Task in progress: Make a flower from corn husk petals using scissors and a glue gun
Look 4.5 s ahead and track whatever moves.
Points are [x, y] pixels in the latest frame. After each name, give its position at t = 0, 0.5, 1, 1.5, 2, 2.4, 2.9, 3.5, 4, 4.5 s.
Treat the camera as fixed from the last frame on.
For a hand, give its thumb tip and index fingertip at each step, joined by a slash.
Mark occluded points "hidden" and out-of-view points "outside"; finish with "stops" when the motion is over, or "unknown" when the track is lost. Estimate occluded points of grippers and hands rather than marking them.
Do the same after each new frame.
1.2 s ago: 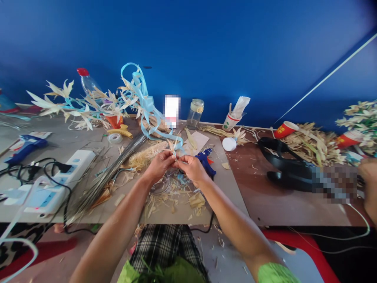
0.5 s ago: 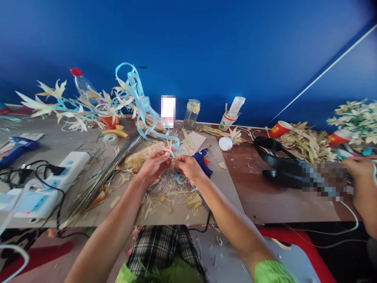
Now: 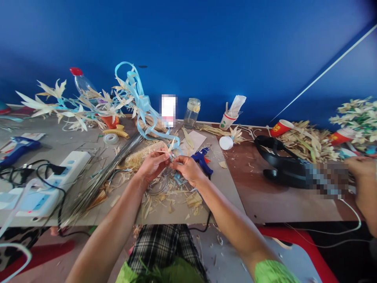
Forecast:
small corn husk flower: [171, 151] [171, 153] [167, 154] [167, 157] [167, 157] [170, 160] [170, 157] stops
blue glue gun: [203, 160] [203, 160] [203, 160] [203, 160] [203, 160] [198, 161] [199, 157] [209, 165] [206, 169] [203, 170]
left hand: [170, 155]/[170, 155] [170, 157]/[169, 157] [168, 160]/[167, 158] [169, 161]/[167, 160] [171, 161]/[170, 160] [172, 164]/[170, 162] [171, 164]/[169, 162] [169, 162]/[165, 161] [169, 161]/[167, 159] [170, 161]/[168, 159]
right hand: [169, 164]/[173, 167] [167, 167]/[172, 169] [166, 169]/[171, 171] [168, 169]/[172, 171] [169, 166]/[174, 170] [199, 157]/[198, 157] [197, 165]/[204, 162] [208, 174]/[199, 167] [198, 177]/[193, 177] [195, 178]/[194, 182]

